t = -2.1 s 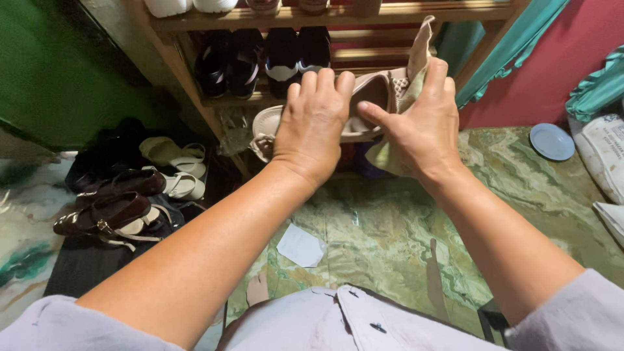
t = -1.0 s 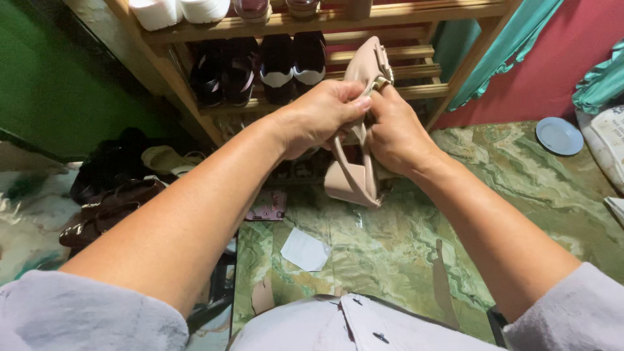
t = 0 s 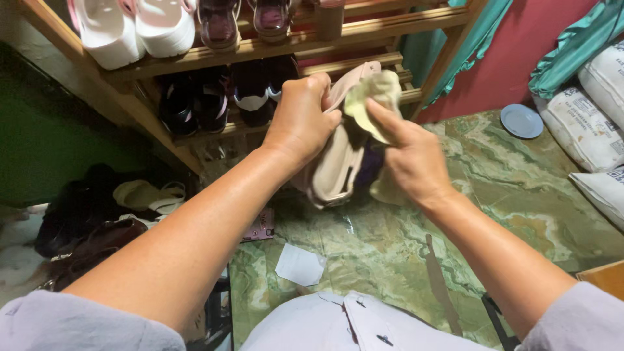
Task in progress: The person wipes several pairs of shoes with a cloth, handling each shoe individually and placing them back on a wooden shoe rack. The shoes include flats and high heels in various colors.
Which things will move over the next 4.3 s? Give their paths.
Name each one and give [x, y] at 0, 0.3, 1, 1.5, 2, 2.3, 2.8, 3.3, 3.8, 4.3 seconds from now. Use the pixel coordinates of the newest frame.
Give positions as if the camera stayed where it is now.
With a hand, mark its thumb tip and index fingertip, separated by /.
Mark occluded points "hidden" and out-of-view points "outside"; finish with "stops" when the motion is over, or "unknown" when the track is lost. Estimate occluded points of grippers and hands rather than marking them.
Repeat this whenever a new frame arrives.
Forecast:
beige block-heel slingback shoe: [341, 137] [355, 98] [402, 38] outside outside outside outside outside hidden hidden
beige block-heel slingback shoe: [330, 18] [330, 18] [330, 18] outside outside outside outside outside hidden hidden
pale yellow wiping cloth: [375, 107] [390, 202] [417, 135] [405, 36] [378, 39] [381, 38] [404, 44] [354, 85] [312, 161] [294, 233]
left hand: [335, 111]/[325, 99] [360, 81]/[348, 69] [401, 10]/[392, 3] outside [334, 19]/outside [338, 19]/outside [333, 21]/outside [345, 77]/[347, 85] [284, 160]/[283, 167] [267, 204]/[276, 212]
right hand: [394, 145]/[376, 102] [381, 136]/[362, 156] [392, 72]/[418, 66] outside [355, 8]/outside [354, 10]/outside [383, 28]/outside [369, 63]/[362, 58] [320, 156]/[329, 164] [289, 194]/[292, 213]

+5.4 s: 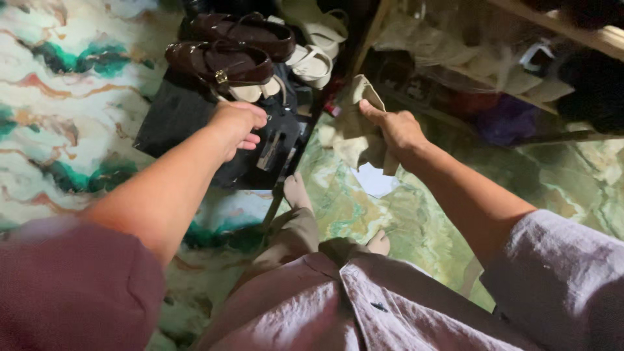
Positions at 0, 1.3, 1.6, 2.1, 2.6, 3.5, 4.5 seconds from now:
pale yellow wiping cloth: [359, 127] [268, 165] [272, 182] [291, 135] [312, 128] outside outside
dark brown Mary Jane shoe: [220, 64] [163, 151] [156, 154] [203, 153] stops
dark brown Mary Jane shoe: [244, 35] [191, 112] [191, 129] [234, 134] stops
pink pointed-toe slingback heel: [244, 93] [244, 93] [244, 93] [219, 94] [221, 108] [392, 53] [613, 144]
left hand: [265, 119]/[267, 115] [214, 184]/[213, 179] [206, 187]/[203, 184] [241, 96]/[230, 85] [223, 92]/[214, 89] [497, 90]/[525, 91] outside
right hand: [366, 113]/[370, 130] [246, 148]/[244, 140] [248, 170]/[240, 156] [288, 123]/[292, 112] [315, 113]/[311, 106] outside outside

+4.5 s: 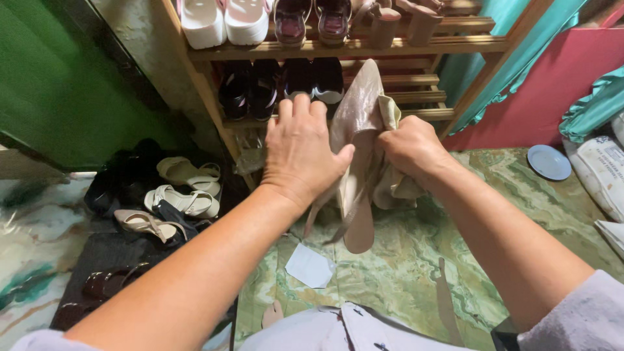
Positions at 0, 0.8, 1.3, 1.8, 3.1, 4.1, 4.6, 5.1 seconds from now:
pale yellow wiping cloth: [394, 156] [327, 123] [357, 119] [359, 105] hidden hidden [357, 188] [411, 66]
pink pointed-toe slingback heel: [358, 151] [330, 138] [354, 156] [350, 136] [374, 113] [351, 128] [305, 128] [309, 120]
left hand: [354, 143]/[322, 113] [312, 122]/[306, 121] [337, 134]/[337, 129] [343, 120]/[344, 118] [413, 114]/[391, 117] [356, 107]/[355, 141] [288, 107]/[319, 125] [297, 110]/[320, 122]
right hand: [382, 144]/[385, 148] [341, 131]/[321, 94] [359, 124]/[355, 106] [352, 139]/[354, 124] [368, 138]/[366, 121] [350, 129]/[357, 119] [367, 160]/[342, 148] [397, 104]/[388, 106]

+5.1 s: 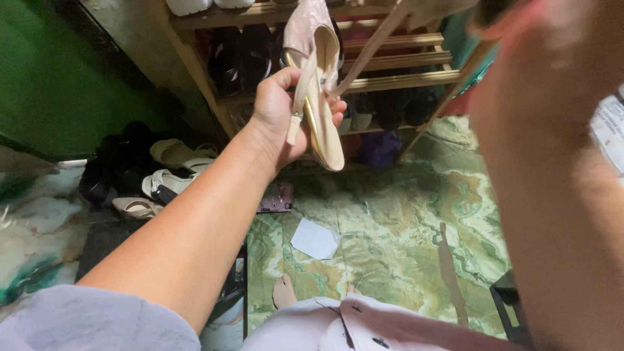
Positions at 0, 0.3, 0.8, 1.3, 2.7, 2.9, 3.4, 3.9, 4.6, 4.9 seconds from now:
pale yellow wiping cloth: [434, 10] [405, 28] [367, 52] [399, 49] [335, 64] [338, 59] [347, 47] [330, 65] [362, 84] [369, 62]
pink pointed-toe slingback heel: [316, 83] [320, 75] [346, 73] [362, 65] [332, 79] [341, 85] [335, 76] [323, 39] [332, 55] [343, 53]
left hand: [300, 73]/[325, 86] [310, 51]/[328, 77] [332, 35]/[380, 65] [345, 29]/[384, 77] [315, 35]/[354, 72] [319, 42]/[355, 76] [312, 29]/[349, 65] outside/[331, 29] [300, 8]/[342, 48] [313, 16]/[356, 58]
right hand: [416, 57]/[406, 60] [428, 37]/[429, 0] [366, 58]/[366, 45] [375, 50]/[373, 52] [338, 85]/[340, 78] [342, 74]/[348, 63] [342, 68]/[347, 65] [331, 81]/[308, 51] [376, 67]/[364, 43] unknown

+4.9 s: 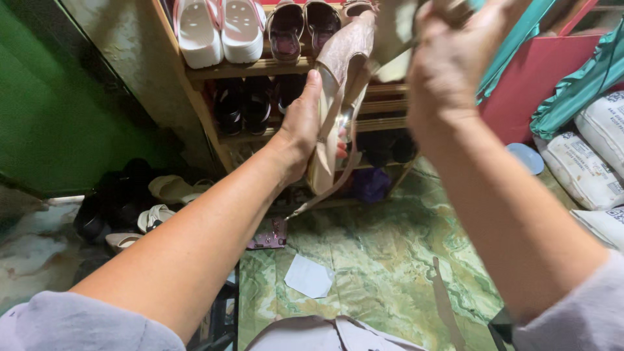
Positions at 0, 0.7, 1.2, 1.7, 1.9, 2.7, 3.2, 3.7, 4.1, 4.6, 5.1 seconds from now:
pale yellow wiping cloth: [362, 109] [377, 63] [370, 86] [356, 96] [378, 103] [419, 81] [367, 159] [406, 116] [402, 106] [439, 68] [337, 190]
pink pointed-toe slingback heel: [338, 100] [351, 96] [353, 100] [348, 96] [326, 93] [340, 102] [344, 115] [366, 104] [362, 111] [333, 101] [356, 106]
left hand: [313, 71]/[349, 104] [338, 62]/[369, 98] [341, 55]/[367, 92] [334, 59]/[359, 91] [317, 57]/[334, 97] [329, 61]/[349, 98] [331, 76]/[345, 118] [362, 72]/[375, 112] [357, 73]/[381, 120] [315, 68]/[350, 104] [336, 69]/[364, 105]

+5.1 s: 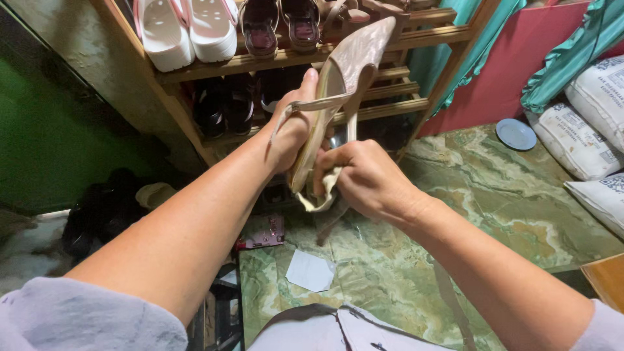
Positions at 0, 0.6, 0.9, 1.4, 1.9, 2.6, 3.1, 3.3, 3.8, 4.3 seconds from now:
pale yellow wiping cloth: [324, 190] [367, 175] [331, 157] [353, 93] [352, 109] [357, 114] [380, 99] [329, 135] [340, 132] [347, 130]
pink pointed-toe slingback heel: [336, 102] [306, 96] [315, 83] [335, 97] [347, 109] [350, 120] [362, 121] [345, 106] [345, 102] [343, 116]
left hand: [313, 66]/[345, 101] [291, 76]/[334, 100] [293, 71]/[334, 87] [304, 64]/[350, 93] [327, 72]/[374, 99] [338, 74]/[375, 113] [350, 83]/[374, 114] [342, 69]/[372, 96] [339, 70]/[370, 97] [343, 86]/[371, 108]
right hand: [354, 169]/[325, 174] [393, 122]/[371, 113] [359, 144]/[334, 115] [374, 84]/[370, 45] [359, 129]/[360, 112] [354, 143]/[354, 146] [365, 117]/[361, 110] [354, 152]/[345, 145] [357, 156]/[349, 147] [350, 160]/[355, 148]

